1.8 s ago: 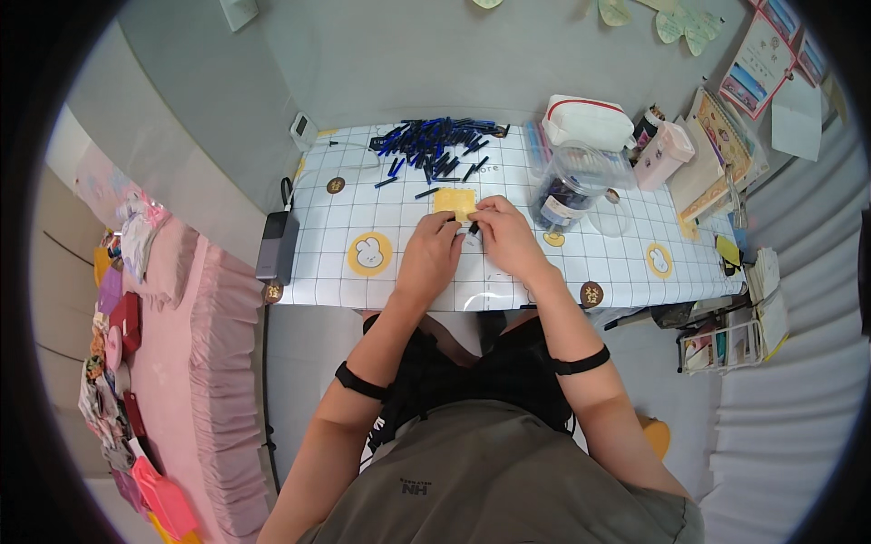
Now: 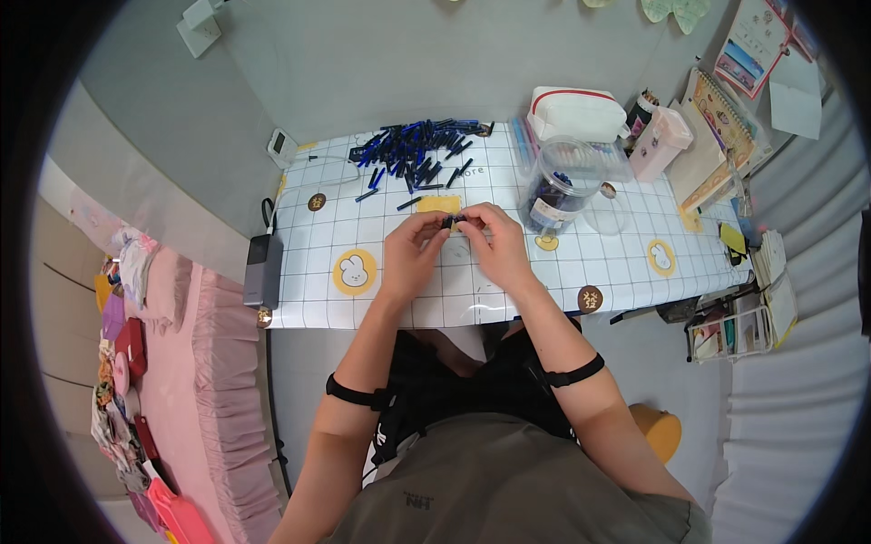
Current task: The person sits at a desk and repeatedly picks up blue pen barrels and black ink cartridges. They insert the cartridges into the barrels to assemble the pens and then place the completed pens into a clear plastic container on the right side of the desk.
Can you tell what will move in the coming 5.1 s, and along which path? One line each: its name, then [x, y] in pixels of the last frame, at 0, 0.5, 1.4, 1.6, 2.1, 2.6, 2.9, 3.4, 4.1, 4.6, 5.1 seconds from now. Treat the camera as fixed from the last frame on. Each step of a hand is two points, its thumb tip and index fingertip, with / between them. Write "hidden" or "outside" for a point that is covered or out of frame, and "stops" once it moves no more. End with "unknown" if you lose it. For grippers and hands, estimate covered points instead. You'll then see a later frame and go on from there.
bunch of dark ink cartridges: [455, 220] [454, 226] [453, 228] [453, 229] [454, 230] [453, 229] [457, 226] [451, 230] [570, 162] hidden hidden
left hand: [446, 233]/[444, 216] [449, 234]/[449, 219] [446, 236]/[447, 218] [446, 236]/[447, 220] [448, 236]/[448, 221] [448, 235]/[446, 224] [451, 233]/[451, 220] [441, 234]/[442, 224] [557, 169]/[561, 152] [545, 163]/[545, 139] [424, 224]/[391, 185]
right hand: [461, 225]/[464, 217] [460, 234]/[460, 219] [456, 237]/[457, 219] [457, 238]/[457, 221] [457, 238]/[457, 221] [450, 236]/[455, 224] [451, 234]/[462, 224] [448, 234]/[454, 226] [574, 173]/[578, 157] [583, 170]/[583, 156] [431, 219]/[461, 172]

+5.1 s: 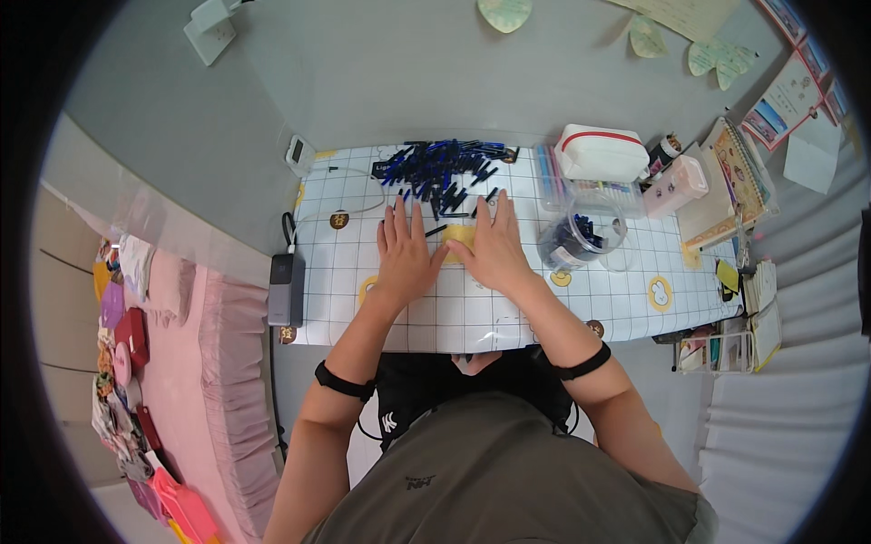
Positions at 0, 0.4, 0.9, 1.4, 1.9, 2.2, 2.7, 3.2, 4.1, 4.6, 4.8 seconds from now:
bunch of dark ink cartridges: hidden hidden [451, 249] [448, 271] [451, 276] [441, 277] [461, 269] stops
left hand: [444, 245]/[413, 204] [434, 221]/[418, 184] [445, 255]/[439, 218] [438, 288]/[441, 251] [441, 281]/[445, 271] [438, 283]/[437, 275] [466, 275]/[453, 273] [460, 278]/[447, 272] [454, 283]/[448, 279] [449, 285]/[450, 280] [449, 279]/[452, 273]
right hand: [452, 243]/[484, 199] [435, 224]/[458, 176] [449, 266]/[457, 220] [476, 289]/[478, 244] [476, 267]/[473, 258] [499, 271]/[488, 264] [495, 273]/[506, 267] [478, 273]/[489, 262] [519, 272]/[516, 264] [496, 271]/[490, 262] [489, 270]/[485, 258]

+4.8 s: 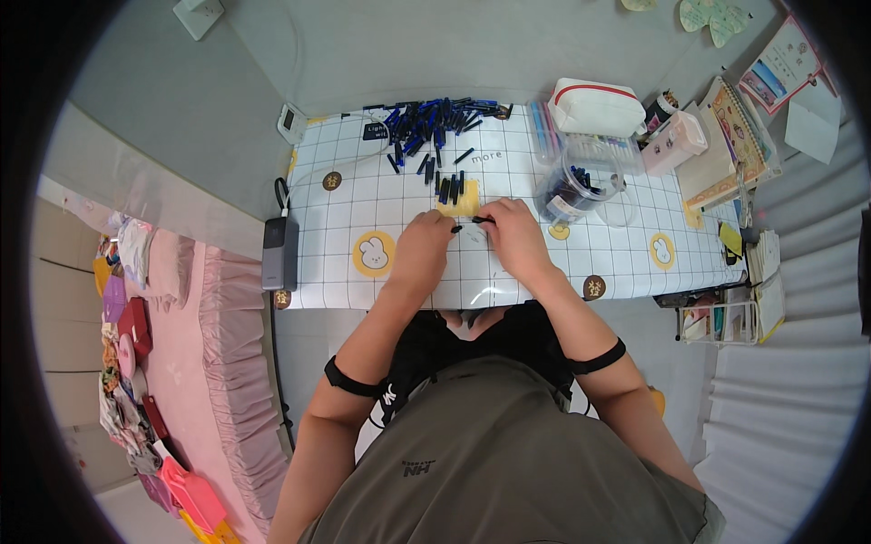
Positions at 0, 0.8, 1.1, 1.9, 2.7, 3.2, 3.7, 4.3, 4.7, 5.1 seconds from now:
bunch of dark ink cartridges: [456, 228] [466, 222] [468, 222] [468, 227] [501, 219] [615, 167] hidden hidden hidden hidden
left hand: [445, 237]/[448, 230] [461, 229]/[457, 217] [461, 229]/[459, 217] [460, 234]/[462, 220] [495, 227]/[496, 213] [597, 175]/[610, 158] [569, 170]/[580, 147] [430, 201]/[435, 175] [441, 211]/[443, 187] [443, 211]/[441, 196]
right hand: [485, 227]/[482, 214] [472, 228]/[474, 216] [472, 230]/[470, 213] [473, 231]/[472, 219] [510, 224]/[513, 214] [613, 173]/[619, 160] [599, 178]/[607, 159] [461, 217]/[466, 176] [455, 209]/[451, 178] [456, 213]/[452, 184]

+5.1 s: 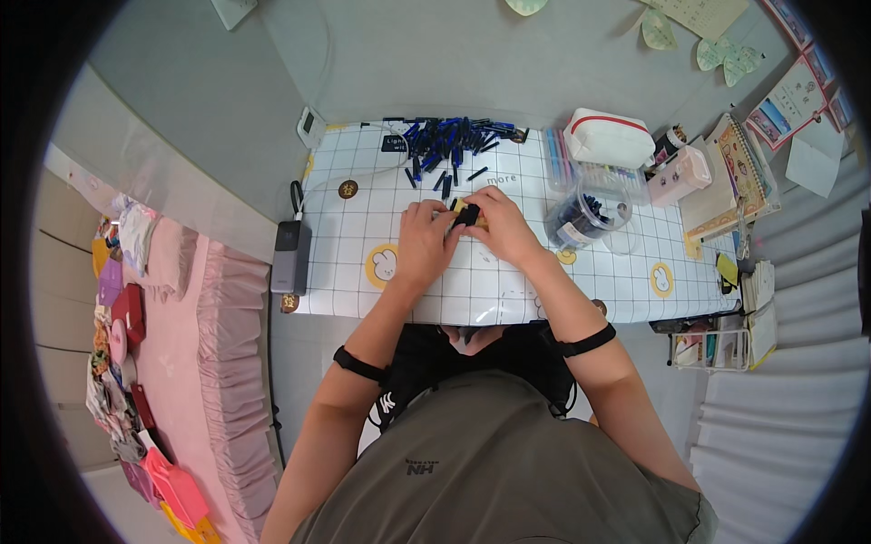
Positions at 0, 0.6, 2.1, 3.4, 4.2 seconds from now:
left hand: [456, 228]/[455, 214] [455, 229]/[453, 219] [447, 244]/[445, 238] [470, 228]/[465, 217] [473, 234]/[472, 223]
right hand: [468, 231]/[466, 203] [480, 235]/[480, 210] [478, 208]/[474, 203] [481, 225]/[484, 215] [483, 234]/[487, 221]

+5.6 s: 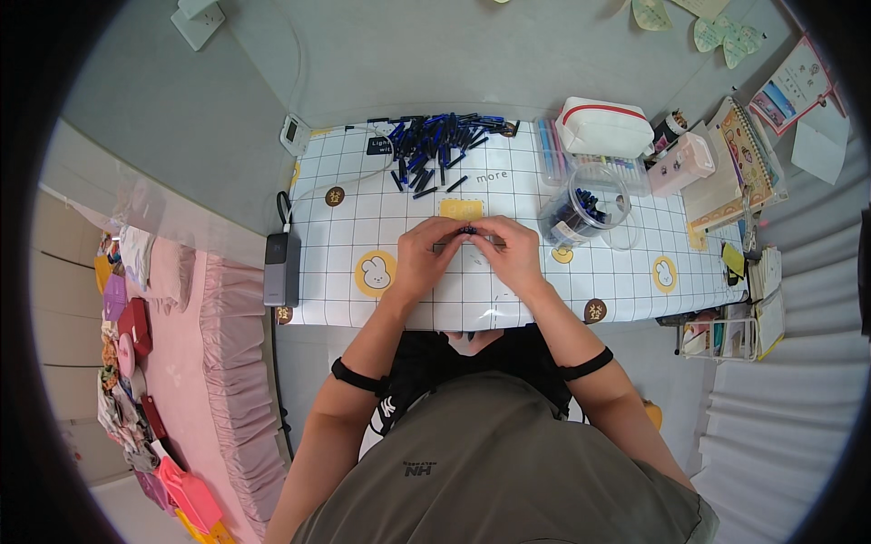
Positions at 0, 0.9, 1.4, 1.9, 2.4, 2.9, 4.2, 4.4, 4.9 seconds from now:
bunch of dark ink cartridges: [468, 230] [469, 230] [468, 232] [565, 210] [620, 195] hidden hidden hidden hidden
left hand: [462, 238]/[466, 222] [463, 237]/[464, 224] [465, 238]/[464, 226] [554, 215]/[564, 197] [610, 201]/[622, 190] [586, 188]/[589, 152] [437, 196]/[428, 164] [437, 199]/[431, 167] [443, 215]/[444, 181]
right hand: [472, 237]/[474, 223] [473, 236]/[474, 222] [474, 237]/[476, 225] [566, 218]/[575, 201] [618, 203]/[626, 190] [614, 198]/[623, 180] [440, 185]/[434, 155] [440, 192]/[432, 160] [451, 206]/[442, 175]

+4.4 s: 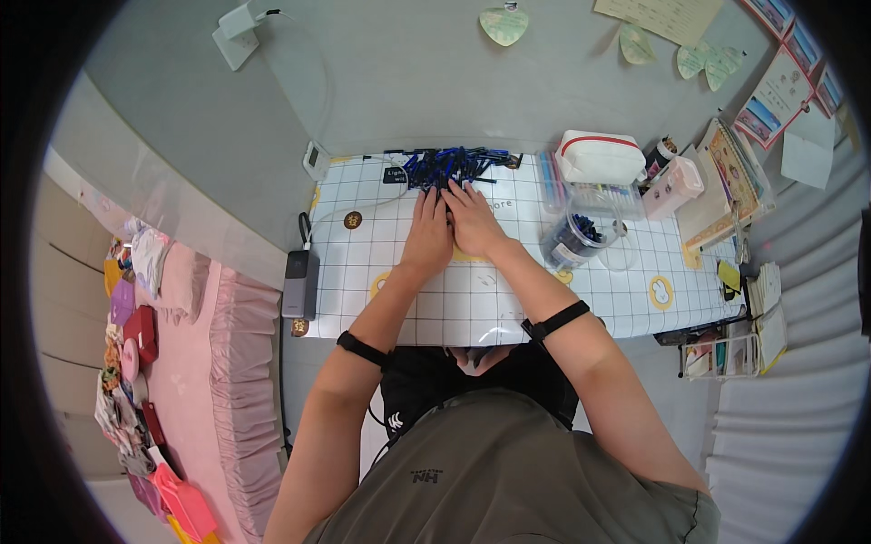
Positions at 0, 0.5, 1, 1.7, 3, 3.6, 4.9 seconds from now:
bunch of dark ink cartridges: hidden hidden [470, 258] [469, 265] [464, 265] [439, 261] [407, 253]
left hand: [447, 226]/[442, 196] [452, 241]/[454, 210] [463, 266]/[477, 235] [460, 270]/[460, 236] [460, 270]/[461, 261] [435, 268]/[430, 263] [405, 258]/[404, 249]
right hand: [450, 220]/[443, 191] [460, 233]/[452, 204] [482, 259]/[475, 222] [477, 276]/[482, 242] [498, 267]/[486, 253] [501, 257]/[499, 254] [460, 228]/[456, 225]

